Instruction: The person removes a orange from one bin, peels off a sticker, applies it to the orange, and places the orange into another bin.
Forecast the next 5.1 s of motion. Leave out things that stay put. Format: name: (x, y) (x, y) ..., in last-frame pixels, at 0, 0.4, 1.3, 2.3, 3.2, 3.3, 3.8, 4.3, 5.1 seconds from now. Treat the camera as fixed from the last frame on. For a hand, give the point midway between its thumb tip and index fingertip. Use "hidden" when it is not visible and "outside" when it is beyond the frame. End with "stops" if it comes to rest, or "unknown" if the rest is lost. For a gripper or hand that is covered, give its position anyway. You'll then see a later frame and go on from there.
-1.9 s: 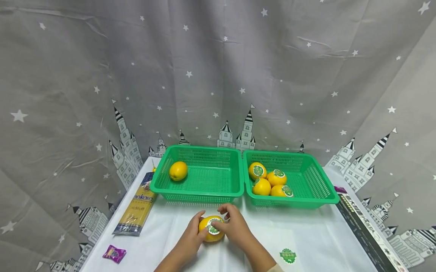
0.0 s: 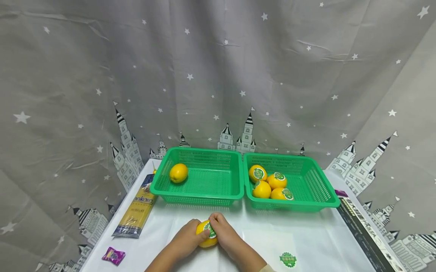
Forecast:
orange: (207, 233) (207, 235) (208, 233) (207, 233) (207, 230) (208, 231) (293, 193) (298, 183) (299, 194)
round green sticker: (211, 230) (210, 232) (210, 231) (209, 230) (208, 226) (209, 226) (293, 189) (301, 179) (303, 190)
left hand: (199, 228) (199, 227) (198, 224) (200, 230) (201, 228) (202, 227) (283, 192) (290, 180) (273, 176)
right hand: (202, 217) (202, 218) (202, 220) (228, 207) (311, 193) stops

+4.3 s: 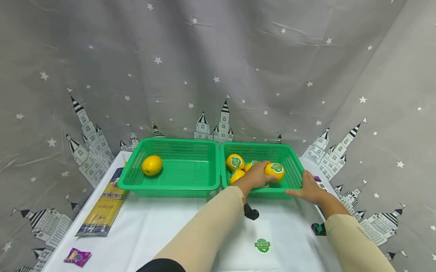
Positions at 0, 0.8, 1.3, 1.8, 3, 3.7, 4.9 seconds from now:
orange: (274, 172) (275, 183) stops
orange: (152, 165) (152, 165) (152, 165) (152, 165) (159, 172) (188, 232) (188, 232)
round green sticker: (277, 168) (279, 179) stops
left hand: (267, 170) (250, 166) (131, 169) (129, 174) (129, 173) unknown

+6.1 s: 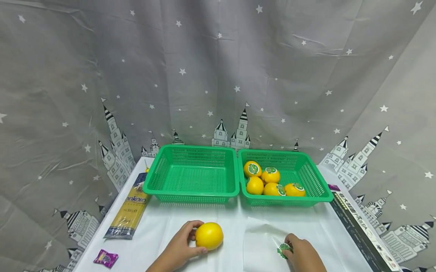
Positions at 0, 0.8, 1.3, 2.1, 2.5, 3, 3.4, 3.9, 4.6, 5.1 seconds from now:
round green sticker: (284, 250) (282, 250) (286, 255) (214, 236) (214, 235) (213, 232) (214, 230) (214, 230) (213, 233) (213, 236)
left hand: (199, 235) (198, 234) (198, 234) (199, 232) (200, 231) (200, 222) (200, 219) (201, 223) (204, 232) (198, 223)
right hand: (274, 250) (274, 248) (276, 247) (206, 231) (204, 230) (209, 215) (208, 217) (201, 228) (206, 218) (202, 228)

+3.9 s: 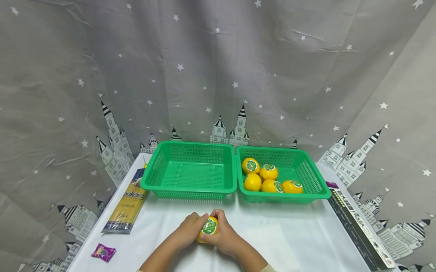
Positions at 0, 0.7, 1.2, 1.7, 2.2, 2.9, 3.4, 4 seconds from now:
orange: (207, 230) (206, 230) (207, 233) (207, 233) (207, 234) (230, 215) (298, 172) (287, 171)
round green sticker: (210, 226) (209, 228) (209, 231) (209, 233) (208, 234) (231, 216) (302, 173) (290, 170)
left hand: (198, 219) (201, 228) (195, 219) (195, 220) (201, 234) (226, 214) (287, 172) (279, 170)
right hand: (198, 224) (204, 214) (198, 224) (199, 230) (254, 195) (303, 181) stops

